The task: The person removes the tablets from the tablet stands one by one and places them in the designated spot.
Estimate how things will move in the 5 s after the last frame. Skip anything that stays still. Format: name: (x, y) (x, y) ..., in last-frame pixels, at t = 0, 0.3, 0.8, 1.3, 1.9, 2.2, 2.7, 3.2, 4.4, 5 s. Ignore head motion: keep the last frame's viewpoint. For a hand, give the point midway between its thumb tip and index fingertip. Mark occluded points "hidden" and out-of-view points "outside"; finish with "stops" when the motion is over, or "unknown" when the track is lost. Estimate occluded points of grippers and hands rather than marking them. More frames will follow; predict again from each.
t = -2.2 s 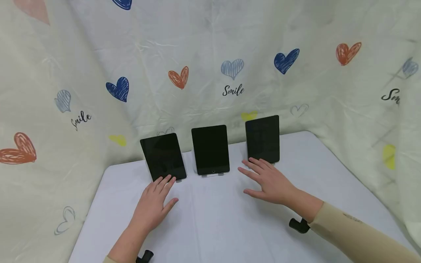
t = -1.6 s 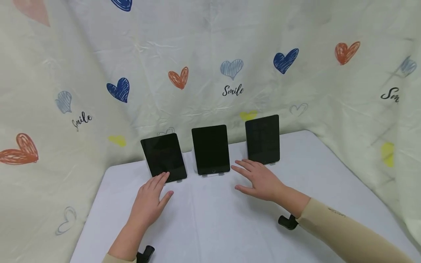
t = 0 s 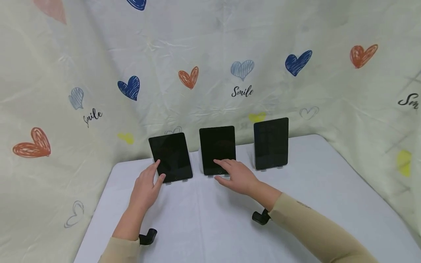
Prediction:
left hand: (167, 168) (164, 166) (160, 164) (156, 162) (158, 157) (157, 156) (158, 156) (159, 158) (155, 157) (155, 159)
right hand: (220, 170) (216, 168) (210, 163) (202, 160) (193, 154) (192, 153) (191, 152) (192, 153) stops

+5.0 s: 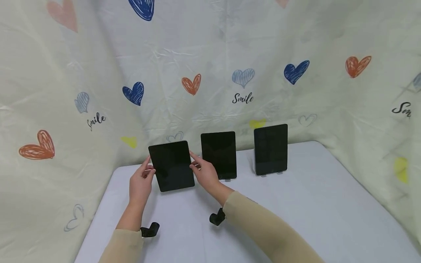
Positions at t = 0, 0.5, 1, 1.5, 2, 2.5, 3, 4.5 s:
black tablet: (172, 167) (176, 172) (178, 181) (179, 197) (179, 209) (177, 218) (176, 226) (181, 224)
left hand: (157, 163) (160, 167) (163, 173) (163, 188) (162, 199) (162, 208) (161, 215) (160, 214)
right hand: (195, 159) (199, 163) (200, 170) (201, 183) (200, 193) (198, 203) (197, 210) (200, 206)

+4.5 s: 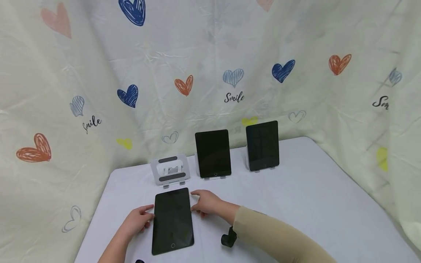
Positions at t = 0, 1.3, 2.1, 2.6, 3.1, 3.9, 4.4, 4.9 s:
left hand: (157, 212) (184, 185) (193, 173) (199, 161) (203, 151) stops
right hand: (196, 203) (235, 186) (241, 175) (236, 161) (233, 150) stops

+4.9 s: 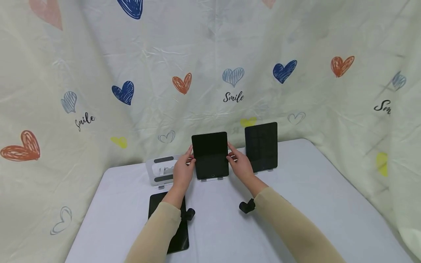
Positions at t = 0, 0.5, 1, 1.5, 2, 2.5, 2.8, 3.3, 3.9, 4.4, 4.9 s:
black tablet: (210, 156) (209, 155) (211, 158) (213, 167) (216, 182) (218, 199) (221, 205) (222, 209) stops
left hand: (199, 152) (198, 152) (198, 154) (199, 163) (200, 176) (203, 193) (206, 199) (207, 206) stops
right hand: (233, 150) (232, 149) (233, 151) (235, 158) (237, 171) (239, 187) (241, 193) (241, 198) (239, 198) (239, 199) (242, 197)

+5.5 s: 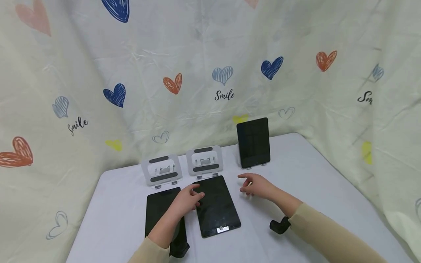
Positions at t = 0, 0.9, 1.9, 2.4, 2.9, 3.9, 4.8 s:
left hand: (207, 190) (227, 171) (245, 147) stops
right hand: (245, 184) (272, 160) (276, 135) (274, 136) (275, 137) (276, 137) (278, 139)

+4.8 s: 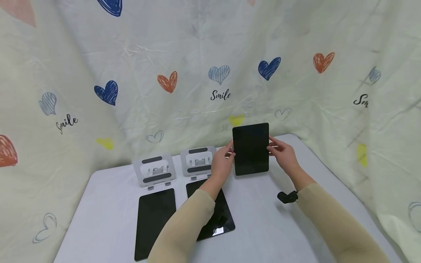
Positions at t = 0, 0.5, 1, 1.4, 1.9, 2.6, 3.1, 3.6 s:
black tablet: (251, 149) (253, 163) (258, 175) (262, 186) (265, 191) (268, 193) stops
left hand: (240, 146) (241, 158) (245, 170) (248, 180) (250, 187) (252, 193) stops
right hand: (274, 141) (276, 152) (280, 164) (282, 173) (283, 179) (284, 181) stops

